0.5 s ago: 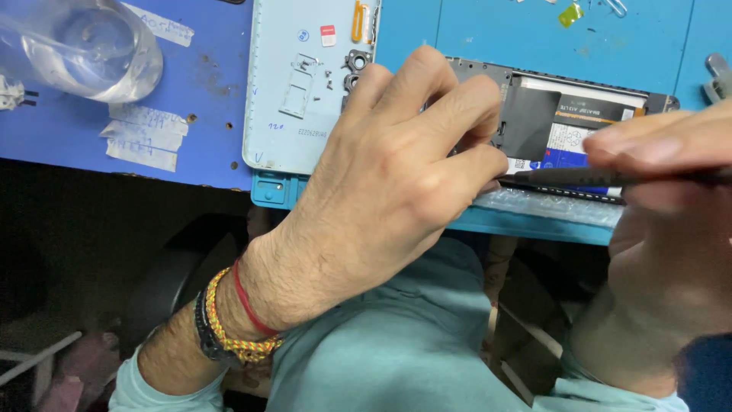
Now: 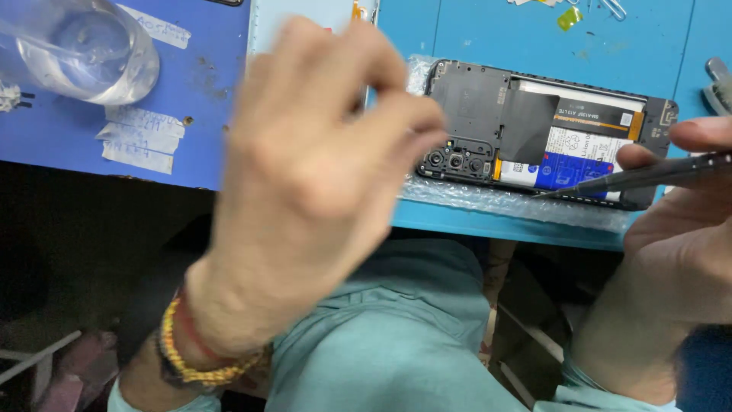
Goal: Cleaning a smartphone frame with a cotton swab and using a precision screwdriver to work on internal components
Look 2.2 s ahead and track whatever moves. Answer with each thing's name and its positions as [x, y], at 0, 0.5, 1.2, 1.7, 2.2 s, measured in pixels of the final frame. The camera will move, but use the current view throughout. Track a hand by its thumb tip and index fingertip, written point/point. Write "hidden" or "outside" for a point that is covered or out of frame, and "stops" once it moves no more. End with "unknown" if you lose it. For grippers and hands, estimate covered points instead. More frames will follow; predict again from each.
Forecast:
black precision screwdriver: [646, 175] [577, 129] [539, 136] [563, 136] [609, 122]
opened black smartphone frame: [542, 135] [542, 135] [542, 135] [542, 135] [529, 168]
left hand: [429, 108]/[407, 121] [283, 51]/[277, 61] [513, 156]/[522, 129] [491, 153]/[555, 114] [567, 137]/[565, 116]
right hand: outside/[705, 131] [658, 107]/[654, 76] [596, 95]/[613, 107] [634, 114]/[624, 100] [661, 139]/[701, 11]

